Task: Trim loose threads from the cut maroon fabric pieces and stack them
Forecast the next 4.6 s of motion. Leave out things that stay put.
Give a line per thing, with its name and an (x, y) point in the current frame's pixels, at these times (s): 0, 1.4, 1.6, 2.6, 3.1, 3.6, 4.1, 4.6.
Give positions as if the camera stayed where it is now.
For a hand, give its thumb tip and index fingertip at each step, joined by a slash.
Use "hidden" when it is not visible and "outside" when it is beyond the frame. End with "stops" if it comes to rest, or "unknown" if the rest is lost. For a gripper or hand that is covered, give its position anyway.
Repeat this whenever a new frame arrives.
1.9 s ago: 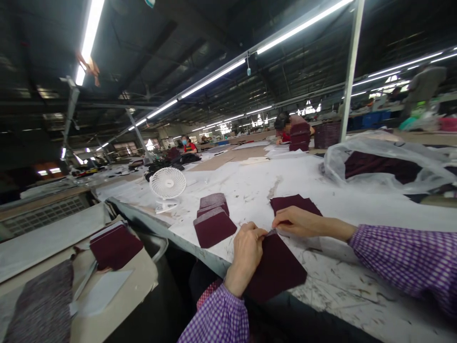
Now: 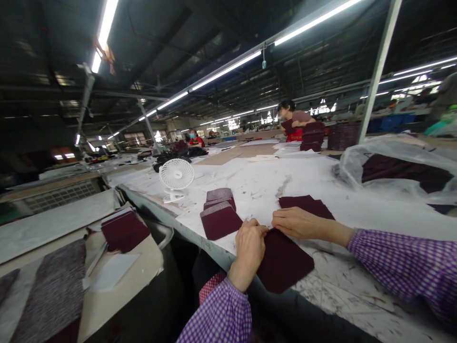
maroon fabric piece: (283, 263) (265, 267) (266, 267) (264, 273) (277, 240) (305, 218) (287, 216) (287, 216)
maroon fabric piece: (221, 222) (221, 222) (221, 222) (221, 222) (221, 222) (218, 216) (218, 216) (197, 207)
left hand: (264, 231)/(270, 232) (253, 238)/(255, 240) (250, 239)/(252, 242) (229, 238)/(234, 241) (231, 231)/(231, 229) (230, 230)/(231, 231) (220, 225)/(223, 225) (154, 220)/(155, 223)

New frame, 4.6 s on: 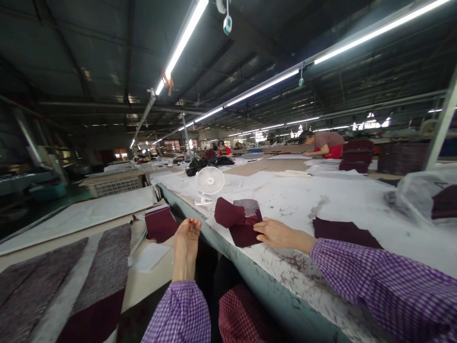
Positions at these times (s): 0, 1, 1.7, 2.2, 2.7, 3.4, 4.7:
maroon fabric piece: (228, 212) (221, 223) (286, 180) (298, 280) (305, 277) (319, 277) (316, 276)
left hand: (193, 218)/(194, 220) (246, 240)/(250, 228) (245, 234)/(249, 227) (280, 254)/(273, 235) (285, 237)/(282, 235) (296, 249)/(300, 245) (290, 247)/(300, 251)

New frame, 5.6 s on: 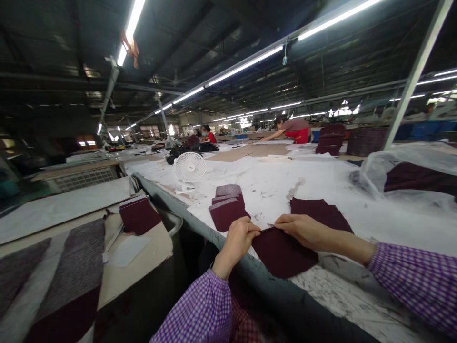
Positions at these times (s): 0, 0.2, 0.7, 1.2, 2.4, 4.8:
maroon fabric piece: (284, 252) (282, 254) (279, 256) (276, 256) hidden (322, 208)
maroon fabric piece: (228, 213) (228, 213) (228, 213) (228, 213) (228, 209) (295, 154)
left hand: (260, 230)/(264, 232) (257, 232)/(260, 236) (251, 227)/(253, 233) (247, 232)/(251, 238) (234, 225)/(239, 224) (223, 219)/(226, 208)
right hand: (285, 229)/(272, 232) (286, 229)/(271, 233) (284, 230)/(259, 231) (284, 230)/(259, 232) unknown

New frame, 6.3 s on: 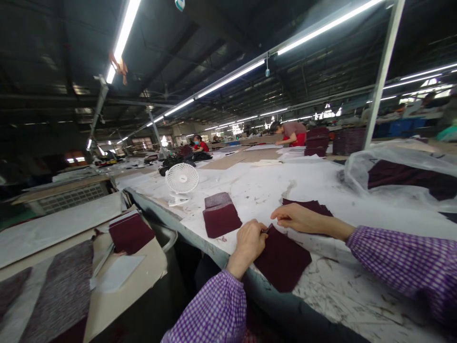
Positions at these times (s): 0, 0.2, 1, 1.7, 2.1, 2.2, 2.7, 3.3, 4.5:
maroon fabric piece: (281, 259) (278, 257) (271, 260) (272, 260) (272, 260) (273, 261) (268, 261) (265, 265) (272, 249)
left hand: (265, 235)/(268, 230) (268, 235)/(271, 232) (265, 235)/(268, 229) (258, 232)/(266, 233) (259, 233)/(264, 238) (260, 233)/(265, 237) (247, 237)/(249, 245) (241, 240)/(243, 245) (231, 232)/(231, 226)
right hand: (280, 222)/(273, 220) (277, 222)/(272, 223) (277, 226)/(277, 231) (275, 230)/(278, 234) (283, 223)/(275, 227) (282, 225)/(268, 227) (278, 234)/(266, 240) (272, 234)/(249, 240) (268, 229)/(270, 228)

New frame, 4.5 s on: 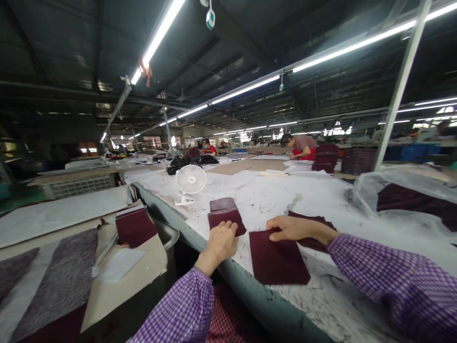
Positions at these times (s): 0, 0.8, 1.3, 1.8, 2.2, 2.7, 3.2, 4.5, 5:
maroon fabric piece: (278, 258) (314, 226) stops
maroon fabric piece: (227, 221) (227, 221) (224, 220) (167, 212) (241, 230) (281, 277) (286, 277) stops
left hand: (236, 237)/(237, 231) (220, 228)/(224, 228) (229, 225)/(228, 222) (163, 208)/(163, 208) (234, 237)/(238, 236) (262, 241)/(260, 236) (274, 243)/(280, 243) (268, 244)/(278, 250) (269, 245)/(278, 250)
right hand: (274, 239)/(276, 238) (255, 216)/(251, 219) (235, 223)/(231, 225) (236, 224)/(231, 221) (254, 212)/(252, 252) (280, 262)/(263, 242) (289, 235)/(284, 239) (287, 241)/(289, 247) (289, 242)/(278, 245)

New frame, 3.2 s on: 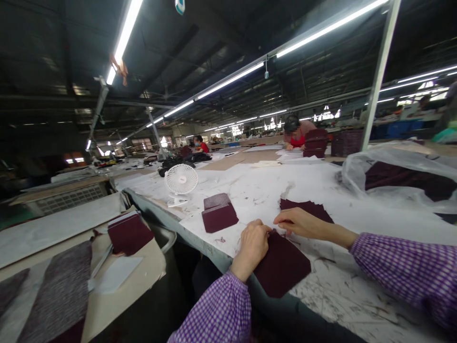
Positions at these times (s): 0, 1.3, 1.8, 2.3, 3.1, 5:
maroon fabric piece: (281, 265) (283, 265) (284, 267) (276, 266) (278, 268) (302, 213)
left hand: (267, 233)/(273, 233) (261, 235)/(272, 239) (262, 236)/(272, 240) (254, 241)/(259, 248) (241, 242)/(244, 243) (216, 217)/(218, 216)
right hand: (281, 224)/(277, 228) (279, 230)/(282, 235) (281, 231)/(271, 235) (280, 237)/(267, 245) (275, 238)/(253, 245) (250, 210)/(244, 210)

